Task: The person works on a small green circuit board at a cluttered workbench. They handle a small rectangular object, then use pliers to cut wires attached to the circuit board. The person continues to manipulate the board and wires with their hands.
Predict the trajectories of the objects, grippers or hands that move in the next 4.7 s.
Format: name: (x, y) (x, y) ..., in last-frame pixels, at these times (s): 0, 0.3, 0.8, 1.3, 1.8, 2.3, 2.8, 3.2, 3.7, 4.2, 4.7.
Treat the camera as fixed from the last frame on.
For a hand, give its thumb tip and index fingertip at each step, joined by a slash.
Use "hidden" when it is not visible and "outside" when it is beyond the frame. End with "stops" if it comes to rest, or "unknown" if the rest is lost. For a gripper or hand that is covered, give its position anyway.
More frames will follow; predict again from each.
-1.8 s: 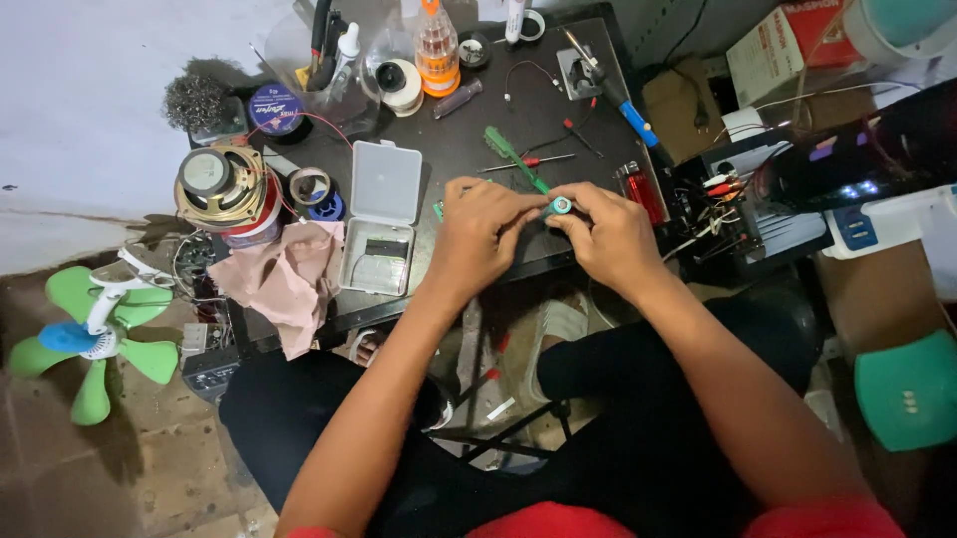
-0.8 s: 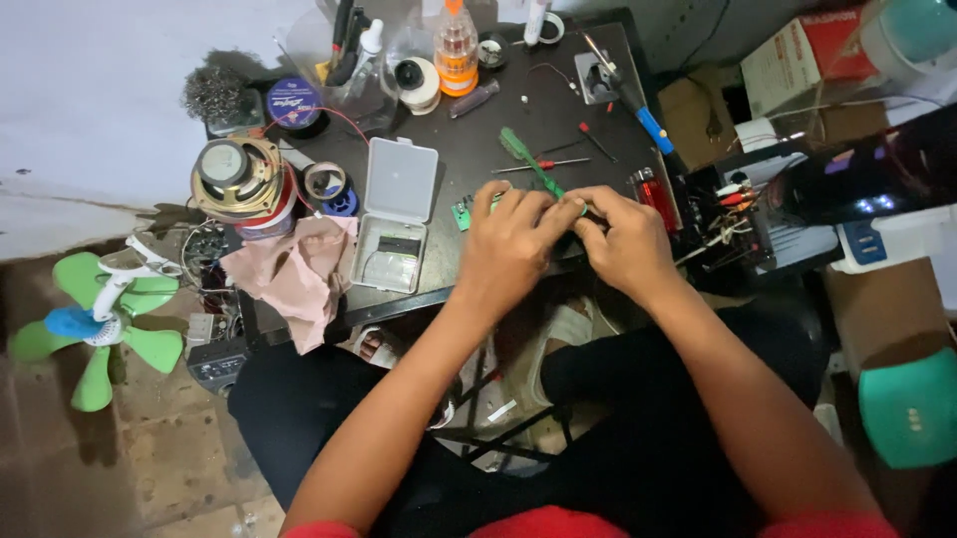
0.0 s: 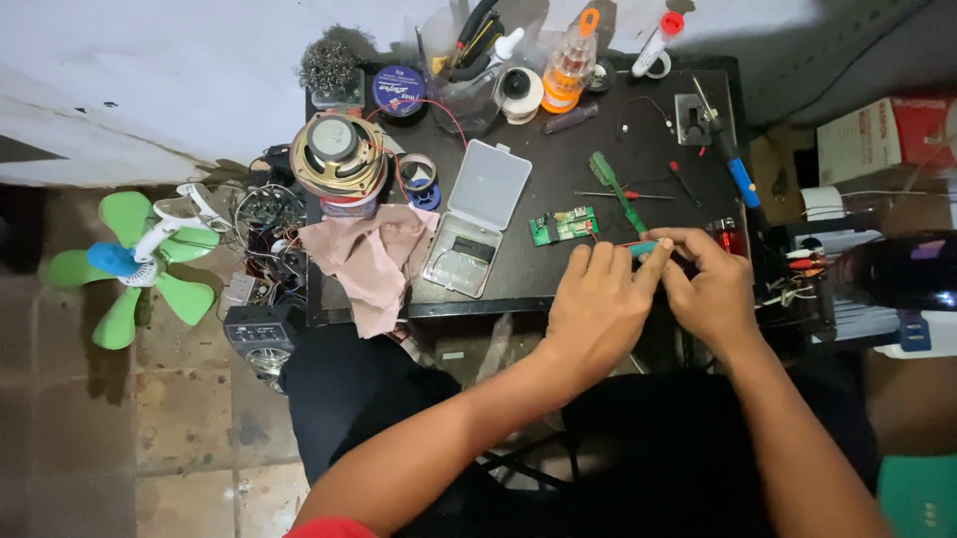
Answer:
teal cylindrical battery: (644, 250) (642, 248) (645, 248) (650, 244) (716, 245) (801, 242) (803, 248) (804, 248) (785, 251) (632, 266) (613, 246)
small green circuit board with wires: (564, 226) (564, 226) (564, 226) (564, 226) (564, 226) (564, 226) (564, 226) (564, 226) (564, 226) (564, 226) (542, 252)
left hand: (634, 272)/(661, 248) (632, 275)/(661, 248) (628, 282)/(660, 248) (551, 205)/(565, 172) (621, 229)/(623, 212) (515, 140)/(520, 142) (523, 145)/(519, 130) (524, 146)/(528, 141) (517, 139)/(517, 129) (244, 114)/(263, 115) (167, 137)/(176, 147)
right hand: (656, 251)/(650, 237) (656, 251)/(650, 234) (653, 251)/(648, 232) (651, 254)/(656, 233) (730, 225)/(726, 211) (836, 195)/(789, 210) (819, 213)/(786, 237) (827, 206)/(784, 246) (800, 212)/(765, 245) (599, 268)/(609, 253) (577, 257)/(591, 259)

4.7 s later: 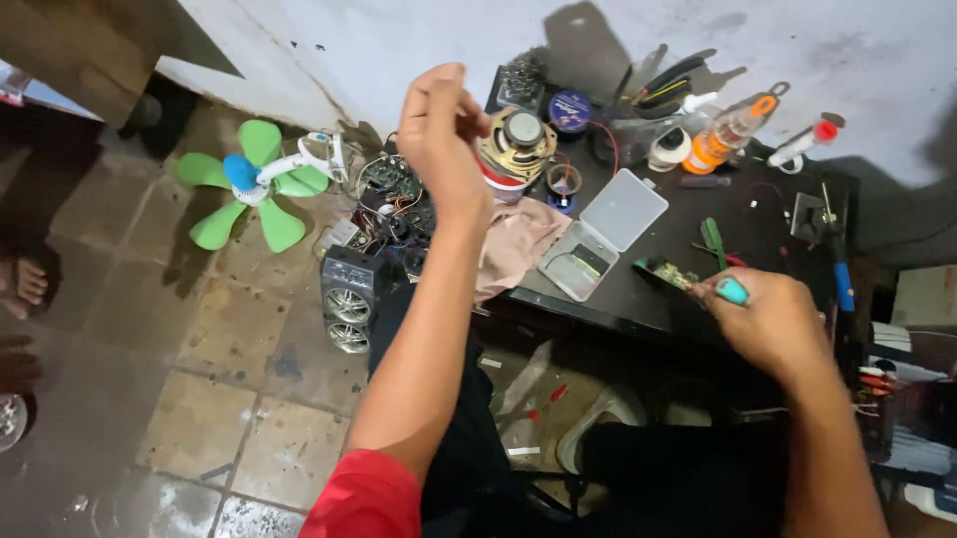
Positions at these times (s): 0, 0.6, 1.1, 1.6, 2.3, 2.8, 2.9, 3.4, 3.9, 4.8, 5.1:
teal cylindrical battery: (731, 291) (451, 193) (655, 267) (762, 296) (662, 240) (703, 233) (717, 238) (688, 241) (644, 239) hidden hidden
small green circuit board with wires: (668, 275) (398, 226) hidden hidden hidden hidden hidden hidden (439, 189) stops
clear plastic hinged box: (601, 236) (601, 236) (601, 236) (601, 236) (602, 236) (649, 236) (657, 236) (665, 234) (659, 234) (651, 260) (637, 262)
left hand: (461, 77)/(463, 86) (864, 518)/(899, 492) (673, 218)/(692, 232) (515, 93)/(506, 76) (595, 86)/(592, 68) (684, 187)/(696, 182) (686, 206)/(702, 202) (614, 247)/(605, 247) (604, 267)/(592, 260) (597, 251)/(588, 248) (592, 250)/(585, 248)
right hand: (695, 291)/(702, 298) (414, 204)/(440, 231) (624, 259)/(622, 262) (723, 291)/(716, 291) (638, 230)/(640, 231) (681, 226)/(697, 220) (689, 230)/(709, 222) (686, 251)/(681, 225) (643, 248)/(643, 229) (742, 207)/(699, 208) (624, 303)/(643, 268)

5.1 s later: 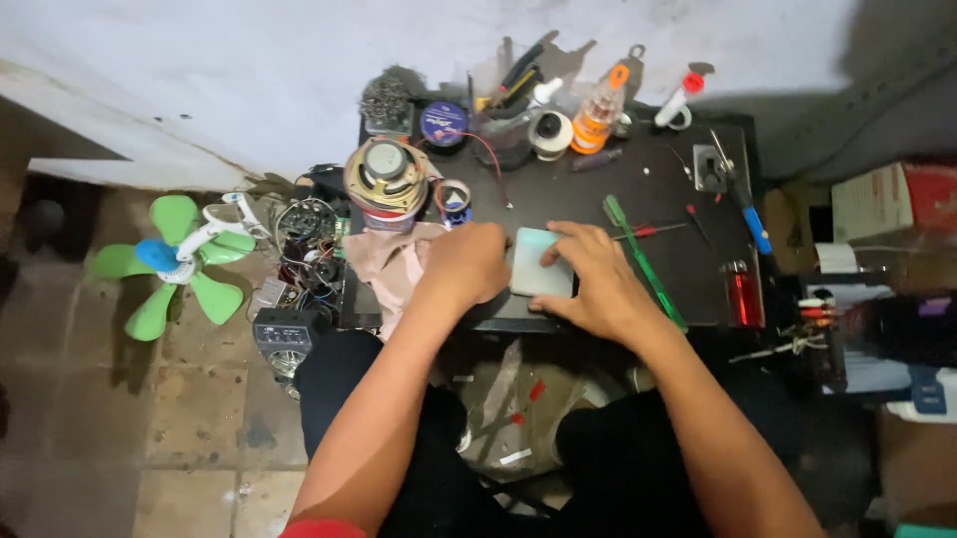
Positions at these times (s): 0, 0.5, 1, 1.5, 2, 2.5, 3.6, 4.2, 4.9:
clear plastic hinged box: (541, 263) (536, 262) (537, 225) (415, 78) (441, 104) (429, 111) stops
left hand: (494, 263)/(491, 260) (509, 267)/(502, 261) (535, 206)/(529, 190) (407, 58)/(377, 27) (427, 93)/(403, 73) (426, 61)/(421, 80) (536, 214)/(605, 241) (524, 222)/(524, 234) (608, 256)/(610, 206)
right hand: (540, 307)/(548, 268) (534, 303)/(550, 266) (548, 281)/(589, 204) (592, 251)/(601, 212) (624, 243)/(630, 210) (679, 222)/(678, 207) (630, 226)/(603, 227) (667, 221)/(675, 210) (617, 234)/(605, 229)

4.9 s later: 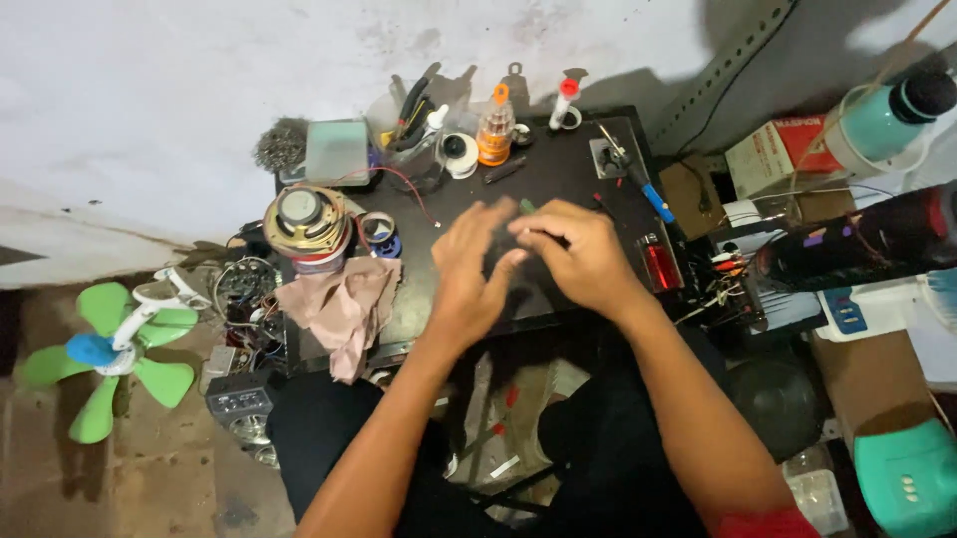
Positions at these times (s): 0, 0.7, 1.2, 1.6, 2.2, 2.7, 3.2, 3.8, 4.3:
small green circuit board with wires: (260, 302) (260, 302) (260, 302) (260, 302) (259, 292) (236, 283) (92, 288) (479, 167) (505, 194)
short thin wire: hidden (554, 233) (540, 240) (525, 244) (508, 248) hidden hidden hidden hidden
left hand: (520, 253)/(511, 208) (510, 248)/(513, 263) (490, 245)/(492, 237) (453, 261)/(457, 236) (279, 298)/(261, 308) (259, 288)/(238, 289) (153, 303)/(116, 286) (456, 198)/(420, 115) (476, 207)/(466, 158)
right hand: (522, 232)/(510, 229) (602, 203)/(599, 194) (596, 212)/(595, 198) (540, 231)/(545, 201) (517, 245)/(517, 226) (520, 250)/(517, 234) (512, 260)/(504, 244) (511, 201)/(517, 134) (525, 213)/(520, 159)

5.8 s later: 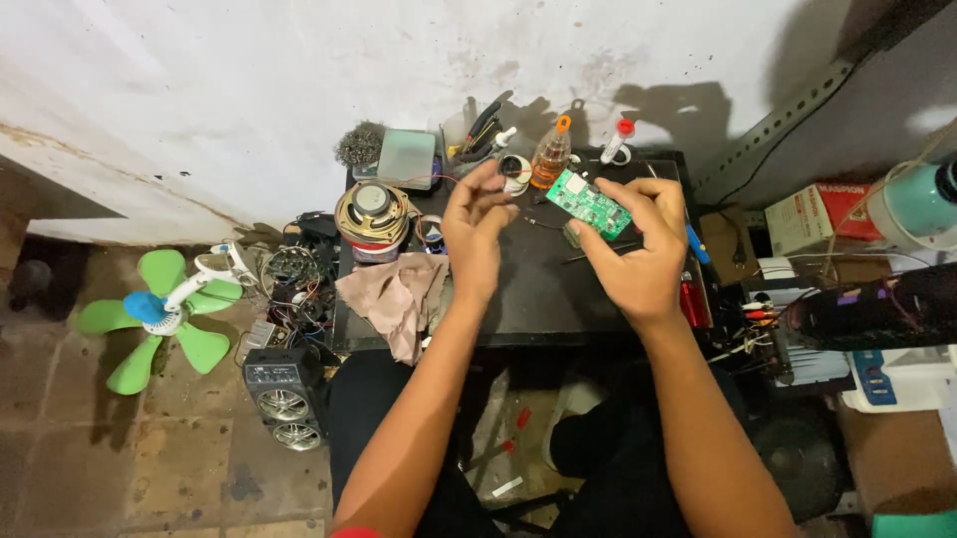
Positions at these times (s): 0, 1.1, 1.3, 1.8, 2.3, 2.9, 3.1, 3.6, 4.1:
left hand: (510, 211)/(496, 168) (564, 208)/(537, 202) (565, 210)/(539, 202) (564, 208)/(537, 202) (553, 203)/(543, 192) (553, 205)/(549, 196) (548, 201)/(536, 186) (558, 214)/(550, 183) (555, 219)/(552, 180)
right hand: (579, 216)/(601, 180) (573, 217)/(592, 186) (574, 217)/(591, 185) (575, 213)/(590, 183) (576, 218)/(591, 187) (588, 211)/(589, 204) (590, 209)/(596, 204) (598, 212)/(601, 209) (582, 219)/(601, 191)

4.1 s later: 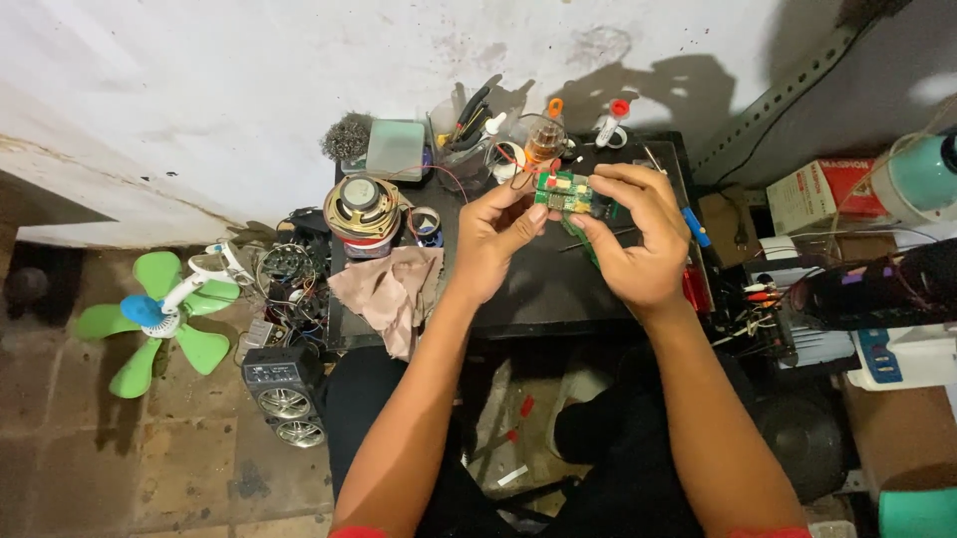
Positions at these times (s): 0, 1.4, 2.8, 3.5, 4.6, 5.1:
small green circuit board with wires: (571, 193) (592, 194) (576, 205) (581, 208) stops
left hand: (547, 208)/(543, 167) (494, 175)/(481, 162) (536, 199)/(554, 206) (533, 211)/(553, 216) (539, 209)/(561, 224) (541, 207)/(563, 221)
right hand: (575, 207)/(593, 177) (593, 208)/(624, 178) (589, 221)/(613, 181) (595, 221)/(621, 182) (592, 220)/(616, 179) (600, 215)/(618, 186)

